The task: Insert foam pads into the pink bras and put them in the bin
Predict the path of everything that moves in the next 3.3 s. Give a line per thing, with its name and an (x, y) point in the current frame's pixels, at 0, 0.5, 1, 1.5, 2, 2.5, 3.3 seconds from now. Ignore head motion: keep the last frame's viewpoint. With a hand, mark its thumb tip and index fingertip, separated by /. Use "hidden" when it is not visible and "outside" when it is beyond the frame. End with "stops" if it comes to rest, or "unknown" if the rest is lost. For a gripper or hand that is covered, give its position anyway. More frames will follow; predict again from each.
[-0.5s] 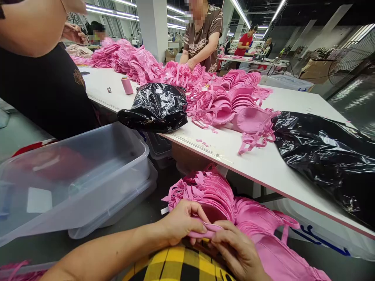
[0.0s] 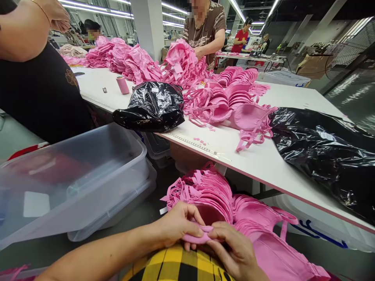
pink bra: (201, 235) (209, 233) (186, 228) (185, 218) (193, 217) (194, 219) (200, 219)
left hand: (207, 234)/(204, 227) (204, 234)/(206, 239) (181, 225)/(183, 232) (173, 223)/(183, 221) (183, 224)/(187, 220) (188, 231)/(187, 227) (192, 219)/(201, 216)
right hand: (211, 239)/(209, 240) (205, 229)/(207, 231) (195, 221)/(191, 221) (194, 212)/(196, 218) (198, 211)/(204, 223) (200, 215)/(201, 225) (207, 219)/(205, 224)

